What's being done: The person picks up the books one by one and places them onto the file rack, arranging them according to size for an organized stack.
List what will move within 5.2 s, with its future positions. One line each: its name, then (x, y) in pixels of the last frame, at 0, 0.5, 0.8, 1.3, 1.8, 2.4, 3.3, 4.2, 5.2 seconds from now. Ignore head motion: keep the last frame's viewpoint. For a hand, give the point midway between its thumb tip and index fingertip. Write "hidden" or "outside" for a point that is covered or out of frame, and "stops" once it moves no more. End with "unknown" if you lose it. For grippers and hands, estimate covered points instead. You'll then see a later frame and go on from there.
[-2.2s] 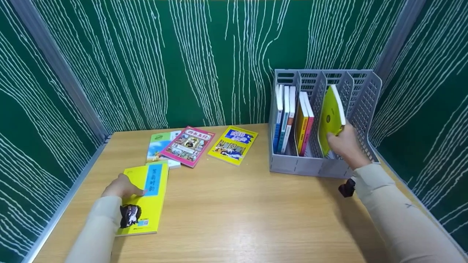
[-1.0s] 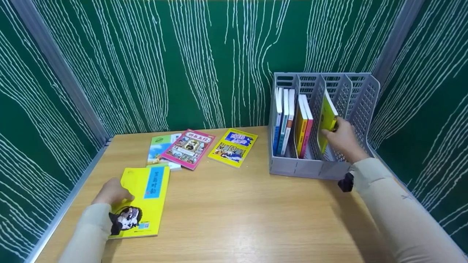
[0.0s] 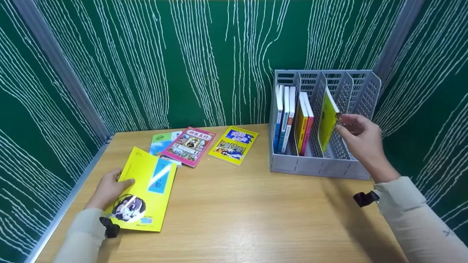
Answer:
large yellow book with blue title label: (143, 190) (149, 181) (158, 172) (173, 159) (188, 150) (221, 141) (249, 147) (253, 140) (319, 102)
left hand: (141, 173) (149, 163) (154, 155) (167, 146) (189, 144) (220, 149) (250, 162) (255, 166) (211, 152)
right hand: (348, 119) (329, 128) (322, 133) (309, 137) (292, 142) (272, 144) (264, 141) (282, 134) (356, 102)

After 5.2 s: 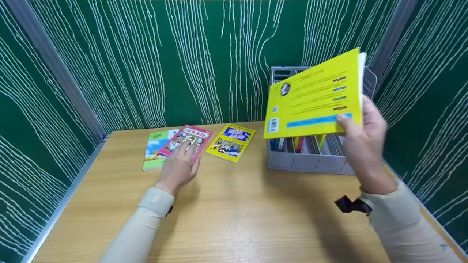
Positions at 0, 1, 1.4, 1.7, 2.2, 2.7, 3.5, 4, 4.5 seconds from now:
large yellow book with blue title label: (316, 99) (391, 86) (359, 101) (343, 105) (335, 112) (330, 113) stops
left hand: (208, 150) (187, 154) (187, 157) (187, 158) (188, 159) (187, 156) (182, 150) (182, 152) (185, 157)
right hand: (352, 98) (415, 86) (381, 97) (363, 104) (349, 109) (344, 108) (335, 114) (337, 118) (345, 116)

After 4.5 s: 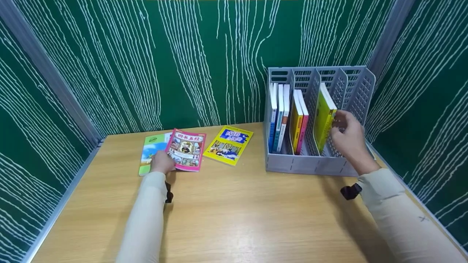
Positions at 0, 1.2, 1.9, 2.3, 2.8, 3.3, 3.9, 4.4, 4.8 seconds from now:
pink book: (186, 150) (195, 140) (229, 135) (249, 141) (261, 148) (265, 143) (309, 123) (354, 107) (374, 104)
left hand: (182, 160) (192, 145) (220, 153) (239, 162) (249, 171) (252, 170) (240, 155) (230, 155) (234, 158)
right hand: (344, 117) (308, 127) (283, 142) (274, 145) (279, 141) (291, 139) (334, 124) (378, 115) (395, 114)

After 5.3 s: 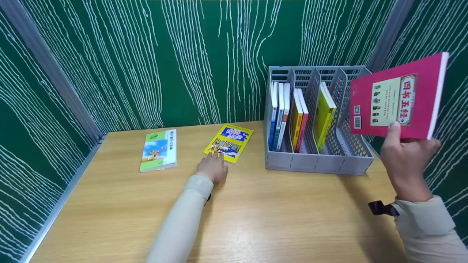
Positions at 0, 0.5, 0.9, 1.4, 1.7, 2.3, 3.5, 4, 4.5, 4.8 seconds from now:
pink book: (396, 99) (374, 106) (359, 113) (350, 118) (347, 120) (347, 122) (348, 118) stops
small yellow book with blue cover art: (229, 142) (229, 142) (227, 141) (223, 148) (223, 153) (221, 155) (220, 158) (223, 156) (228, 151) (228, 137)
left hand: (234, 159) (235, 161) (236, 160) (232, 164) (230, 167) (217, 161) (217, 164) (226, 162) (231, 155) (226, 148)
right hand: (407, 109) (389, 114) (376, 118) (364, 123) (359, 125) (353, 124) (365, 105) (347, 110) (324, 119) (308, 126)

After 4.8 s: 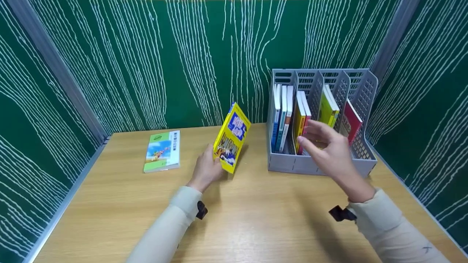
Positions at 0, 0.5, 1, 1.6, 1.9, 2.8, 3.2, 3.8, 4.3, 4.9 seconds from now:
small yellow book with blue cover art: (232, 138) (242, 129) (266, 134) (270, 134) (274, 131) (323, 113) (347, 109) (382, 106) (400, 109) (389, 116)
left hand: (229, 149) (233, 148) (249, 154) (253, 157) (246, 152) (200, 144) (190, 142) (181, 153) (181, 159) (179, 160)
right hand: (311, 129) (289, 136) (276, 138) (287, 137) (292, 136) (341, 122) (361, 119) (393, 117) (407, 117) (399, 119)

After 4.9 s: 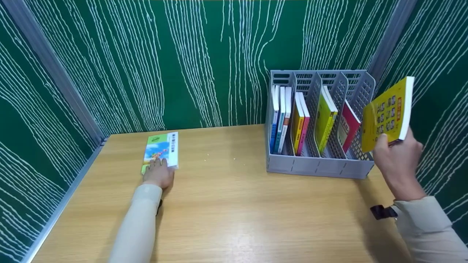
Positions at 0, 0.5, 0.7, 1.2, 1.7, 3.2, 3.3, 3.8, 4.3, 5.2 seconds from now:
small yellow book with blue cover art: (388, 117) (377, 120) (371, 120) (364, 117) (359, 116) (353, 117) (353, 117) (352, 116) (355, 117) hidden
green and white book with sky picture: (161, 151) (161, 152) (162, 153) (164, 156) (166, 161) (169, 170) (169, 169) (168, 170) (167, 169) (176, 159)
left hand: (177, 162) (180, 164) (179, 168) (181, 173) (181, 178) (176, 185) (177, 186) (174, 184) (166, 179) (174, 161)
right hand: (398, 120) (387, 122) (381, 121) (372, 120) (364, 123) (356, 130) (356, 130) (354, 127) (363, 121) (346, 104)

